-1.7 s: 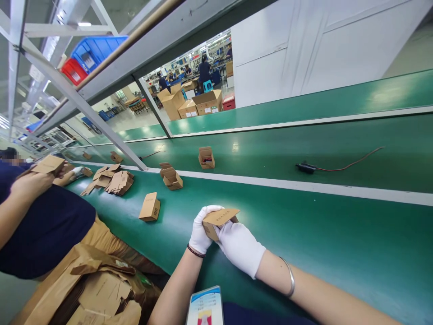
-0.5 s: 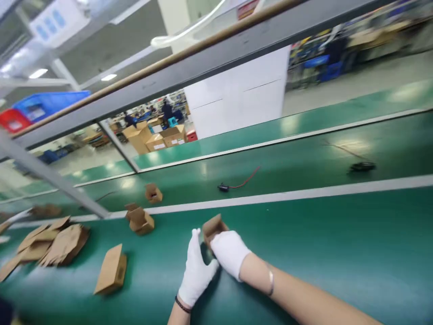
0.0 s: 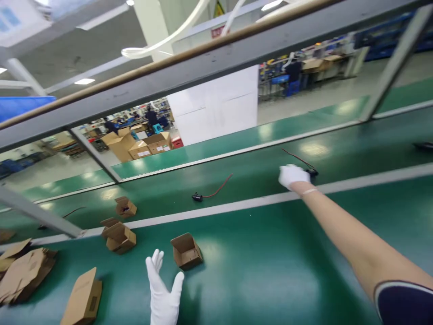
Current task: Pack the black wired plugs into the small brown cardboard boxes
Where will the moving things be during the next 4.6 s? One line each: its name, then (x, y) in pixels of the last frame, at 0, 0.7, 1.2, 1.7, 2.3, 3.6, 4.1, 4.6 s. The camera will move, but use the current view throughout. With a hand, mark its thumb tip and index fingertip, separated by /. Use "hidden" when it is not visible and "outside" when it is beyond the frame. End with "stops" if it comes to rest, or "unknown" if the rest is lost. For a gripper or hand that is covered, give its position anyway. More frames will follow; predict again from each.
black plug with red wire: (311, 172) (241, 205) (182, 261) (165, 297) (161, 289) (133, 315) (137, 304) hidden
left hand: (180, 269)/(150, 253) (237, 253)/(225, 229) (210, 237)/(206, 224) (204, 251)/(208, 230) (211, 255)/(195, 232) (192, 254)/(185, 240) (198, 271)/(179, 230) (197, 264)/(188, 244)

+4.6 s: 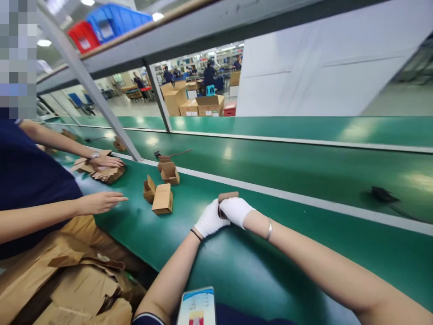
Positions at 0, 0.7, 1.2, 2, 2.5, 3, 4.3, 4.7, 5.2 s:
small brown cardboard box: (227, 203) (228, 205) (232, 202) (143, 148) stops
small brown cardboard box: (162, 199) (162, 199) (162, 199) (223, 206) (232, 211) hidden (231, 208) stops
black plug with red wire: hidden hidden (233, 204) (206, 159) (206, 159) (206, 159) (206, 159) hidden hidden
black plug with red wire: hidden hidden hidden hidden hidden hidden (287, 195) (248, 199) (270, 233)
left hand: (231, 222)/(226, 204) (231, 221)/(225, 204) (217, 213)/(203, 190) (207, 201)/(223, 198) (237, 220)/(221, 196) (222, 216)/(206, 199) (288, 209)/(275, 194) (251, 194)/(252, 188) (295, 263)/(285, 223)
right hand: (229, 212)/(227, 215) (230, 216)/(226, 215) (238, 208)/(238, 210) (230, 192)/(221, 186) (243, 207)/(241, 202) unknown

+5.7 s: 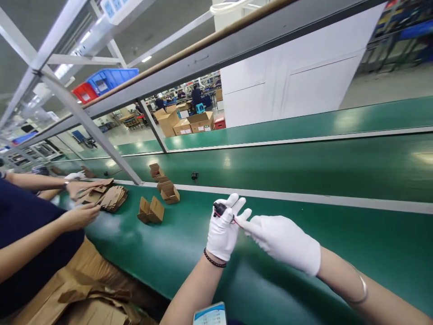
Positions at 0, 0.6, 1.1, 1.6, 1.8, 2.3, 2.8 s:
black plug with red wire: (222, 211) (237, 217) (224, 214) (221, 215) (222, 216) stops
left hand: (233, 209)/(228, 203) (252, 220)/(239, 207) (234, 219)/(217, 201) unknown
right hand: (253, 227)/(245, 226) (244, 215)/(240, 210) (228, 210)/(224, 210) (223, 212)/(224, 212) (224, 220)/(223, 219) (225, 226)/(223, 223) (235, 225)/(229, 224)

